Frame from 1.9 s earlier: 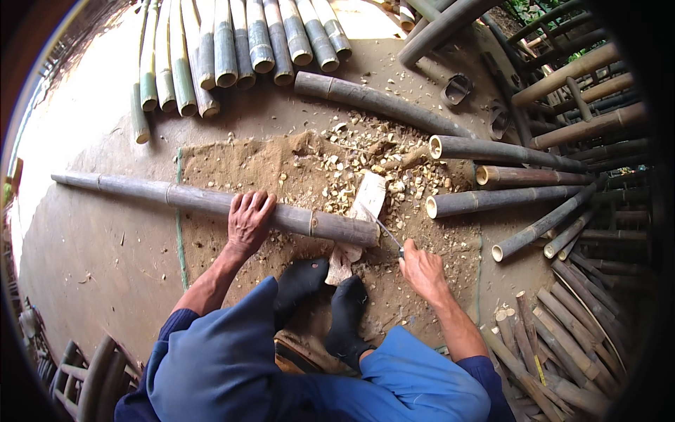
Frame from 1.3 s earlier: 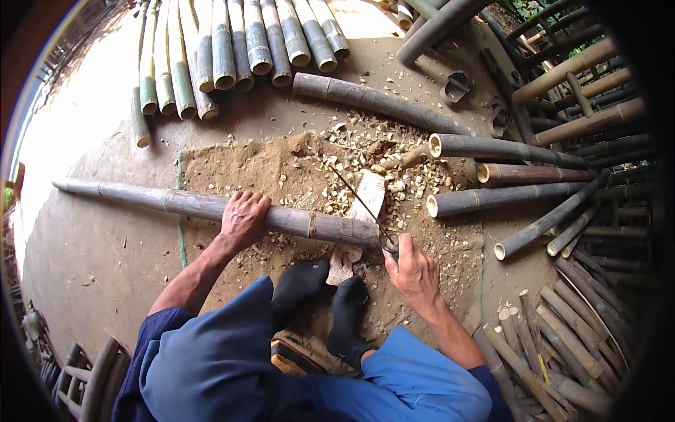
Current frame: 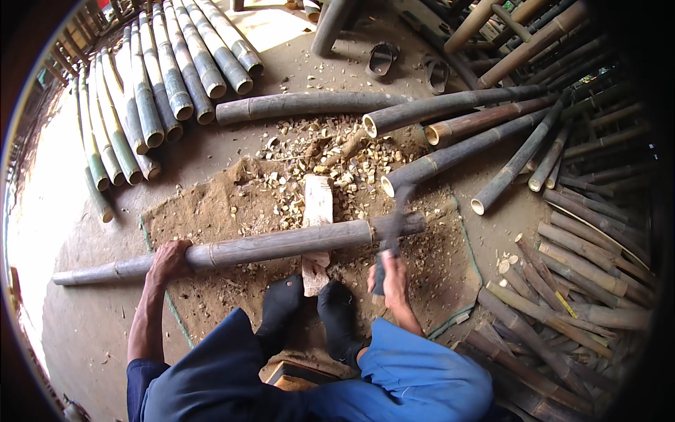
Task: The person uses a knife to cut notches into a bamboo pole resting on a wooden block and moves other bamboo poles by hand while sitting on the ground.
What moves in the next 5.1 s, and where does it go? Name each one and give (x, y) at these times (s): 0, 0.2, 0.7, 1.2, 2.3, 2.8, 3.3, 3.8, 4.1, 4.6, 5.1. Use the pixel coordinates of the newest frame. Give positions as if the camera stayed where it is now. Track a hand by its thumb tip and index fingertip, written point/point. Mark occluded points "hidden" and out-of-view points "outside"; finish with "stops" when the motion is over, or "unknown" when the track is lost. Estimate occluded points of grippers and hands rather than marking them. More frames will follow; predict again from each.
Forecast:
long gray bamboo pole: (248, 250) (245, 252) (251, 251) (247, 250) (300, 243) stops
large knife with black wrapped handle: (392, 232) (393, 233) (402, 232) (415, 231) (396, 235) (385, 228) (378, 221) (399, 227) (377, 228) (360, 236) (341, 256)
left hand: (195, 277)/(189, 257) (195, 275)/(188, 257) (196, 274)/(190, 257) (194, 276)/(193, 255) (272, 264)/(267, 247) (239, 283)/(226, 249) (220, 281)/(213, 261) (224, 283)/(213, 262) (224, 283)/(214, 259) (220, 285)/(214, 258) (218, 284)/(213, 256)
right hand: (387, 256)/(379, 263) (380, 252)/(373, 260) (383, 253)/(378, 258) (400, 247)/(394, 253) (392, 259)/(388, 261) (389, 250)/(387, 253) (388, 244)/(385, 250) (396, 240)/(391, 248) (379, 250)/(375, 252) (367, 264)/(363, 268) (359, 268)/(359, 271)

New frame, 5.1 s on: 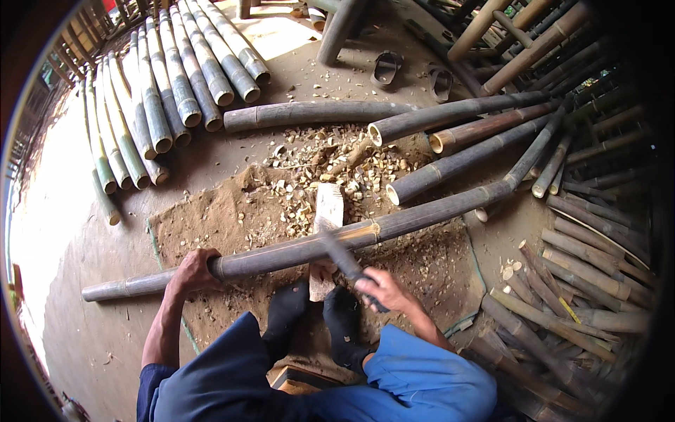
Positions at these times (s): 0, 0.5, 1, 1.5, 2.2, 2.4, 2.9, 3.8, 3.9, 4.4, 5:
long gray bamboo pole: (306, 249) (313, 239) (368, 84) hidden hidden (47, 183) (188, 254) (195, 248) stops
large knife with black wrapped handle: (347, 262) (419, 271) (403, 252) (433, 245) (471, 235) (473, 233) (475, 230) (361, 224) (363, 227) (358, 211) (339, 234)
left hand: (224, 287)/(219, 260) (260, 266)/(255, 250) (276, 182)/(265, 131) unknown
right hand: (365, 273)/(364, 277) (413, 284)/(404, 288) (391, 268)/(384, 267) (415, 241)/(410, 237) (464, 241)/(461, 232) (480, 238)/(478, 229) (467, 257)/(460, 246) (370, 259)/(375, 251) (377, 263)/(382, 251) (368, 242)/(374, 231) (362, 260)/(369, 242)

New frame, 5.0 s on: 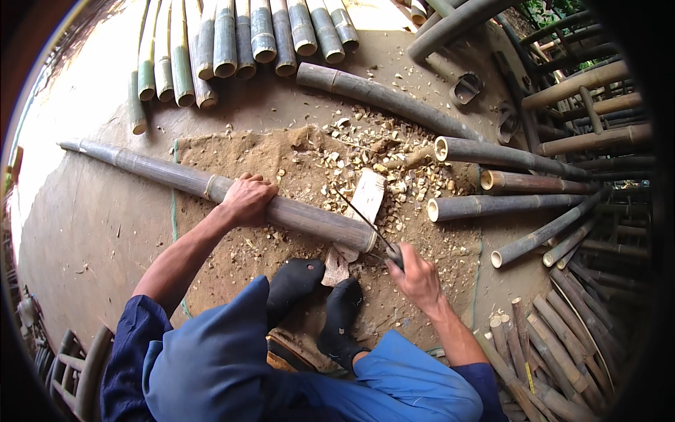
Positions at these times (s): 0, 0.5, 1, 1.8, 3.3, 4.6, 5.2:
large knife with black wrapped handle: (373, 229) (370, 223) (371, 211) (365, 207) (373, 219) (381, 219) (382, 195)
left hand: (260, 218)/(267, 199) (265, 216)/(269, 196) (264, 214)/(266, 196) (265, 211)/(268, 195) (253, 209)/(250, 192) (251, 200)/(250, 187) (241, 202)/(241, 185)
right hand: (387, 262)/(399, 247) (388, 252)/(403, 245) (389, 254)/(403, 247) (381, 250)/(398, 242) (391, 256)/(403, 249) (391, 257)/(406, 250) (398, 249)/(414, 234)

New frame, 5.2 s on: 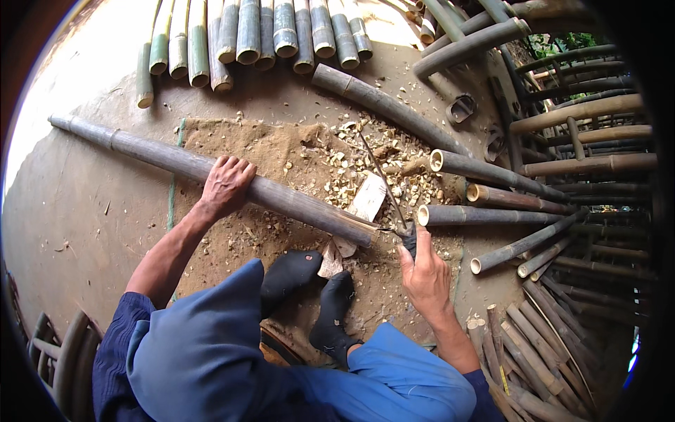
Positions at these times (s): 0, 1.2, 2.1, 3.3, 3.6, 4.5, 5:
large knife with black wrapped handle: (391, 196) (377, 219) (378, 221) (391, 209) (384, 228) (372, 220) (383, 206)
right hand: (401, 246)/(417, 234) (388, 248)/(401, 241) (391, 252)/(404, 247) (405, 255)/(415, 234) (391, 249)/(402, 242) (389, 251)/(401, 243) (396, 251)/(409, 245)

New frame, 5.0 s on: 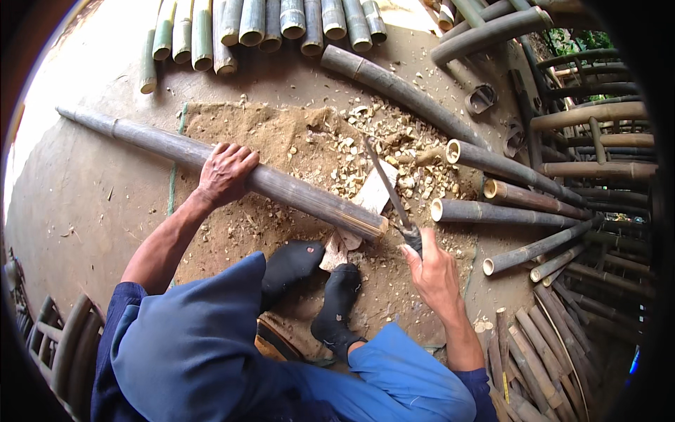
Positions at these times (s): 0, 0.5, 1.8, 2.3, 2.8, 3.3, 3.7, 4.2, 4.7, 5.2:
long gray bamboo pole: (225, 165) (224, 166) (235, 164) (233, 152) (243, 153) (238, 154) (237, 153) (236, 151) (241, 152) (244, 150)
large knife with black wrapped handle: (394, 198) (381, 198) (382, 199) (354, 206) (386, 208) (378, 204) (372, 198) (394, 209) (386, 214) (387, 214)
left hand: (250, 177)/(254, 161) (249, 172)/(255, 157) (245, 181)/(259, 153) (239, 167)/(253, 151) (251, 177)/(263, 162) (252, 173)/(260, 159) (254, 174)/(262, 160) (260, 169)/(265, 156) (262, 168)/(271, 153) (260, 166)/(271, 150)
right hand: (405, 248)/(420, 242) (394, 249)/(410, 236) (386, 237)/(397, 211) (365, 241)/(378, 223) (400, 255)/(412, 238) (391, 252)/(408, 240) (387, 249)/(404, 234) (393, 246)/(407, 239) (402, 250)/(414, 245) (397, 243)/(411, 237)

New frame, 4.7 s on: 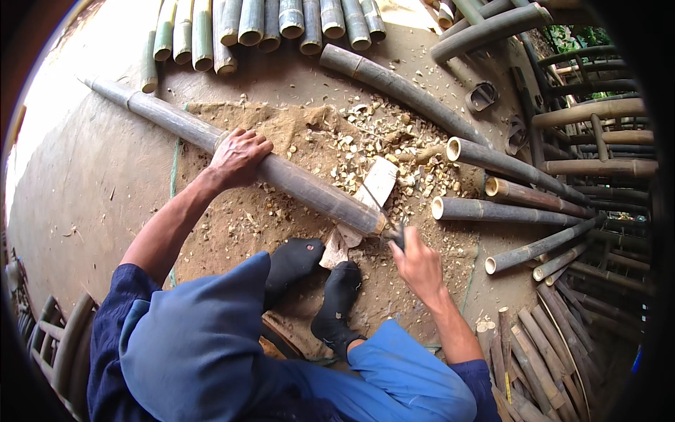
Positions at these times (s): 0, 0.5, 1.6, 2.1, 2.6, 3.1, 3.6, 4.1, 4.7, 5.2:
large knife with black wrapped handle: (381, 210) (382, 210) (394, 206) (383, 213) (380, 209) (374, 199) (377, 183) (392, 198) (376, 205) (371, 194)
left hand: (258, 168)/(265, 153) (255, 166)/(265, 150) (258, 163)/(265, 144) (260, 162)/(267, 144) (260, 168)/(266, 148) (256, 163)/(262, 144) (254, 164)/(261, 145) (247, 181)/(264, 150) (252, 178)/(260, 162) (253, 173)/(260, 156)
right hand: (398, 246)/(410, 241) (393, 239)/(407, 233) (391, 244)/(405, 229) (394, 244)/(408, 237) (391, 243)/(406, 232) (391, 240)/(405, 231) (391, 238)/(406, 225) (401, 239)/(411, 228) (395, 240)/(408, 233) (391, 238)/(405, 232)

